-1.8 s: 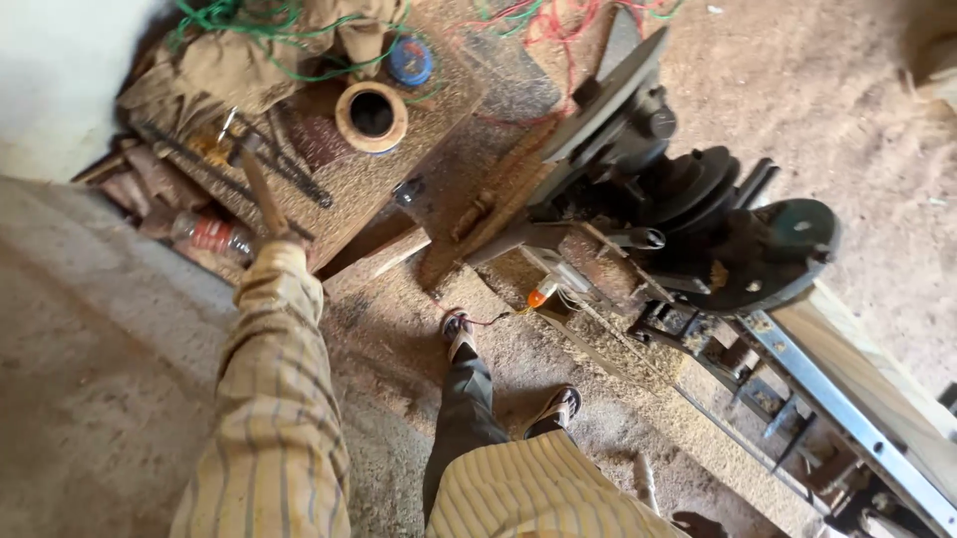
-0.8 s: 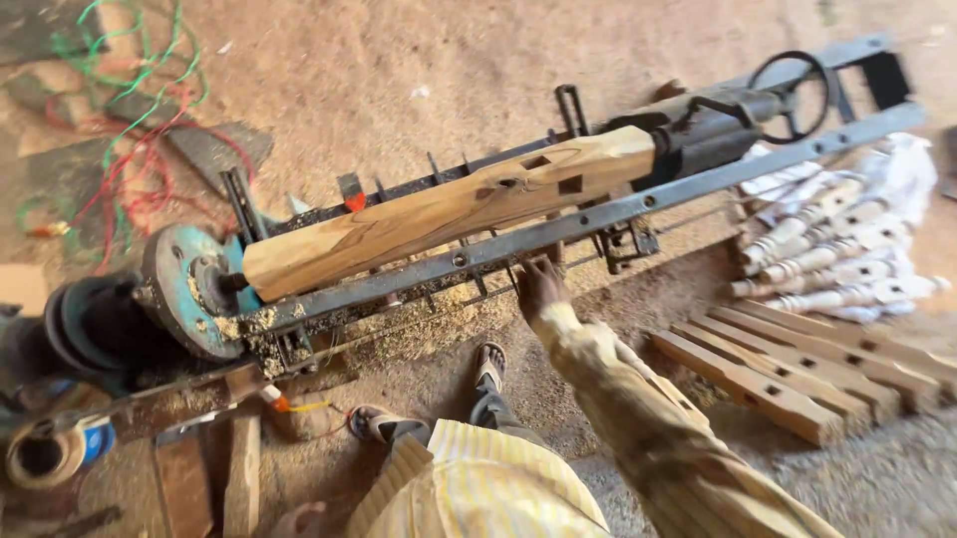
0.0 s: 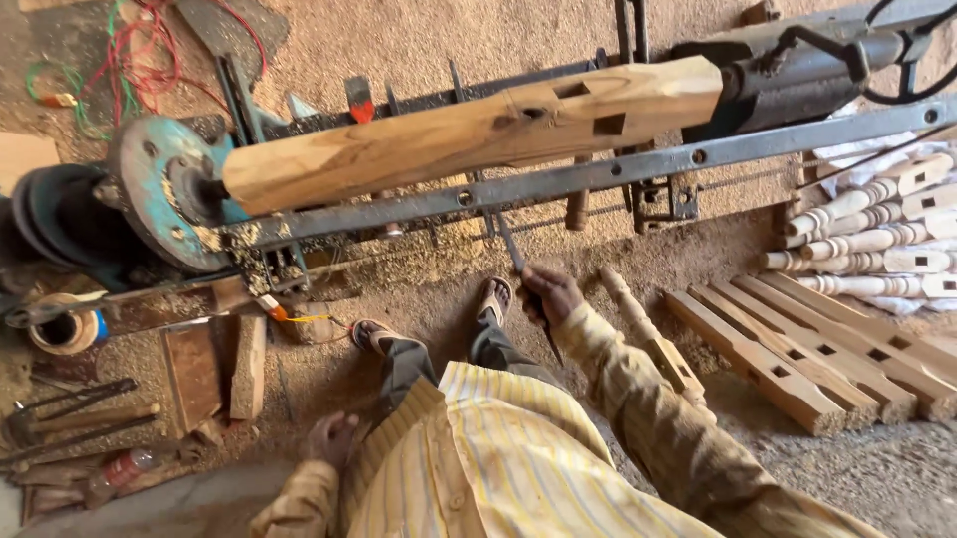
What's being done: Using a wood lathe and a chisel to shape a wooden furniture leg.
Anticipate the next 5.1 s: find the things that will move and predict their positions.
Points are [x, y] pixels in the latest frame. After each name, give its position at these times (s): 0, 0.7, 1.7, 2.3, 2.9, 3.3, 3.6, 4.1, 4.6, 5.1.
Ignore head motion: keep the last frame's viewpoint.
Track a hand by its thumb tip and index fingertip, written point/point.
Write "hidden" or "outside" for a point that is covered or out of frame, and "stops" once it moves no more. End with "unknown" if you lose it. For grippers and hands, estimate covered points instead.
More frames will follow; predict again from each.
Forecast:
flat steel chisel: [522, 272] [458, 332] [527, 401] [540, 423] [450, 336] [429, 337] [421, 353] [500, 335] [513, 316] [522, 317]
left hand: [355, 416]/[343, 411] [199, 356]/[210, 351] [177, 314]/[197, 308] [149, 324]/[179, 328] [169, 306]/[196, 311] [322, 377]/[351, 358] [347, 340]/[397, 304] [461, 302]/[473, 300] [483, 297]/[476, 269] [540, 301]/[549, 271]
right hand: [530, 273]/[518, 277] [486, 368]/[487, 372] [542, 433]/[548, 433] [543, 452]/[550, 459] [457, 411]/[446, 396] [438, 417]/[432, 400] [467, 404]/[461, 398] [540, 361]/[511, 380] [537, 371]/[524, 359] [519, 370]/[528, 336]

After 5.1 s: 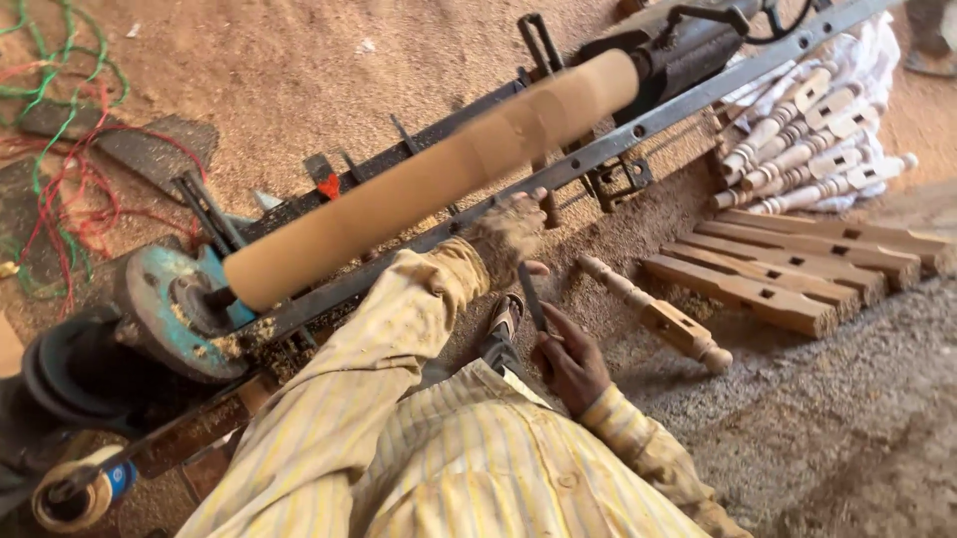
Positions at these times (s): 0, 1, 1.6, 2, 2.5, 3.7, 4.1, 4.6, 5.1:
flat steel chisel: [528, 291] [524, 286] [521, 280] [516, 282] [509, 283] [515, 281] [514, 282] [508, 283] [503, 288]
left hand: [538, 271]/[537, 241] [535, 259]/[533, 200] [535, 261]/[534, 201] [525, 261]/[523, 204] [521, 259]/[513, 207] unknown
right hand: [543, 340]/[539, 306] [541, 334]/[538, 294] [532, 333]/[532, 290] [532, 335]/[531, 294] [532, 337]/[524, 296] [532, 333]/[527, 293] [538, 333]/[528, 294] [537, 332]/[523, 295] [519, 339]/[517, 301]

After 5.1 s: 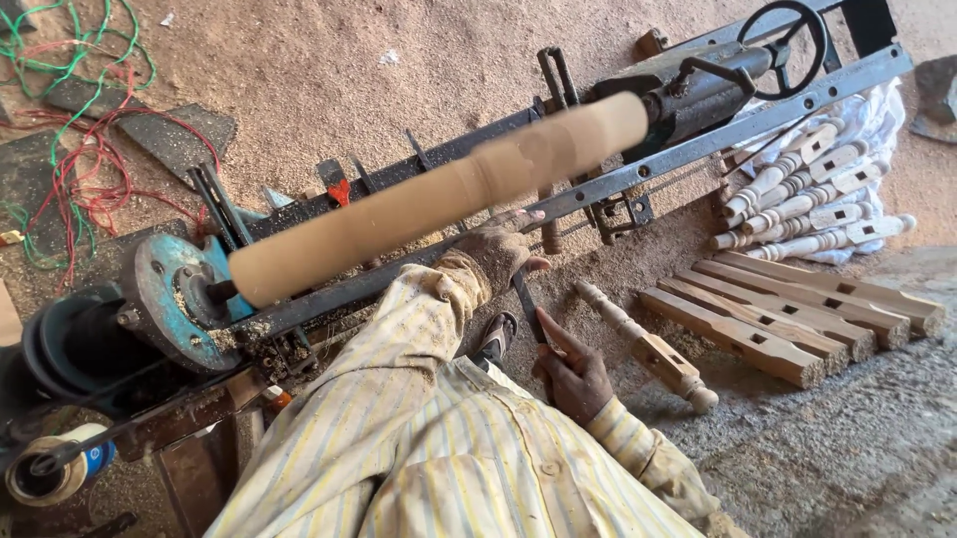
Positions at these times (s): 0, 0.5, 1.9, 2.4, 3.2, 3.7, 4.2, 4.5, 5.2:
flat steel chisel: [526, 300] [521, 305] [512, 315] [518, 311] [519, 311] [522, 316] [521, 313] [517, 316] [512, 315]
right hand: [539, 352]/[538, 314] [527, 361]/[530, 322] [536, 367]/[527, 328] [547, 359]/[535, 322] [532, 364]/[530, 326] [530, 371]/[532, 330] [530, 366]/[532, 325] [526, 370]/[527, 329] [523, 368]/[522, 328]

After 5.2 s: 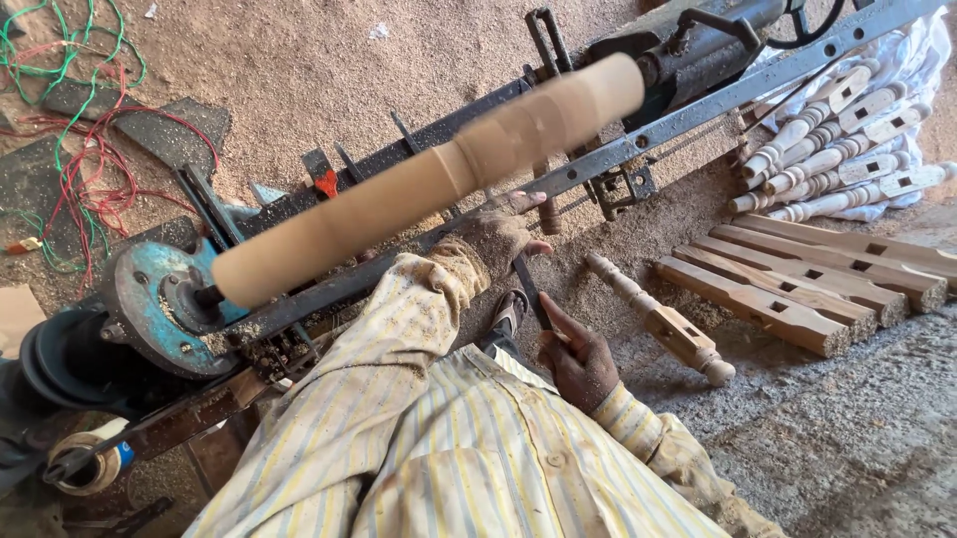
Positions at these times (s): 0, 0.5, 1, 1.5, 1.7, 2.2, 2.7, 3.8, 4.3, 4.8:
flat steel chisel: [529, 285] [527, 284] [531, 282] [533, 281] [533, 280] [534, 272] [531, 270] [529, 274] [541, 267] [532, 273]
right hand: [543, 338]/[540, 298] [544, 338]/[539, 297] [546, 337]/[539, 296] [551, 333]/[544, 292] [553, 334]/[545, 291] [561, 321]/[551, 283] [555, 326]/[543, 286] [550, 326]/[540, 285] [572, 311]/[557, 272] [563, 322]/[554, 276]

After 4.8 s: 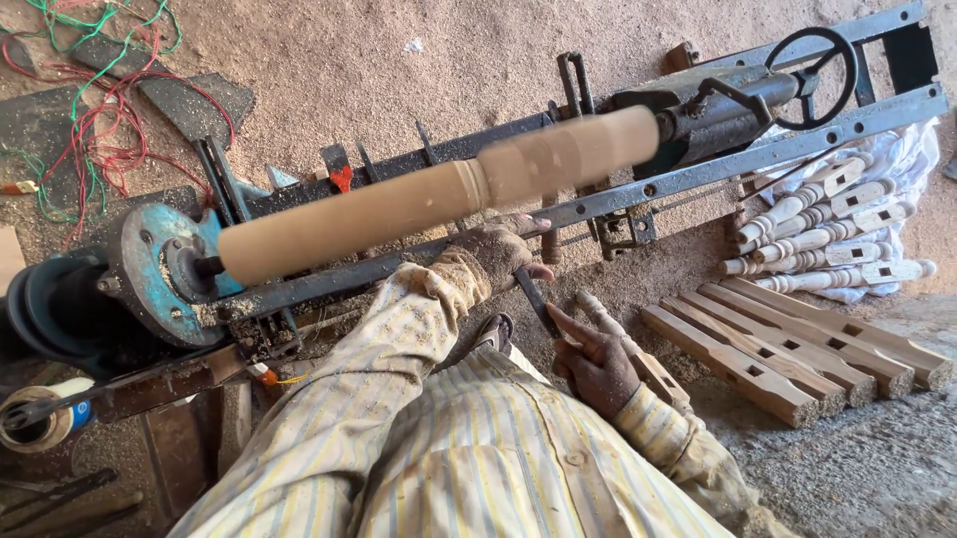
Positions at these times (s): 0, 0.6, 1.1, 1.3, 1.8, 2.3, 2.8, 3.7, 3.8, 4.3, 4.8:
flat steel chisel: [534, 296] [512, 303] [511, 305] [513, 311] [668, 281] [652, 253] [646, 249] [639, 245] [639, 245] [650, 247] [650, 244]
right hand: [558, 349]/[556, 303] [522, 358]/[520, 317] [519, 359]/[518, 319] [528, 364]/[527, 324] [694, 326]/[689, 287] [695, 292]/[676, 258] [673, 294]/[663, 261] [669, 289]/[660, 256] [665, 290]/[658, 257] [673, 289]/[668, 256] [687, 283]/[674, 252]

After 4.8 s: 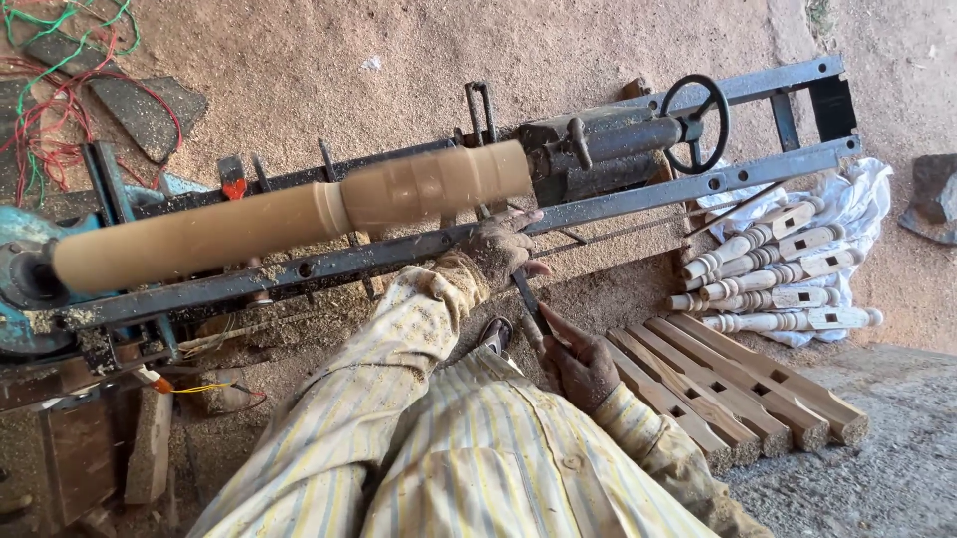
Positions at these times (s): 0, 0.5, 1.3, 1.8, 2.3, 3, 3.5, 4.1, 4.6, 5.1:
left hand: [490, 317]/[489, 274] [493, 315]/[488, 275] [543, 273]/[531, 239] [558, 262]/[544, 232] [555, 265]/[538, 236] [526, 288]/[510, 261] [542, 281]/[523, 254] [536, 285]/[519, 258] [538, 285]/[519, 254] [541, 282]/[525, 248]
right hand: [547, 342]/[541, 308] [551, 342]/[544, 308] [540, 344]/[539, 308] [531, 343]/[537, 308] [540, 343]/[538, 309] [544, 352]/[539, 315] [539, 351]/[535, 315] [530, 350]/[528, 314] [527, 349]/[532, 315] [534, 344]/[536, 310]

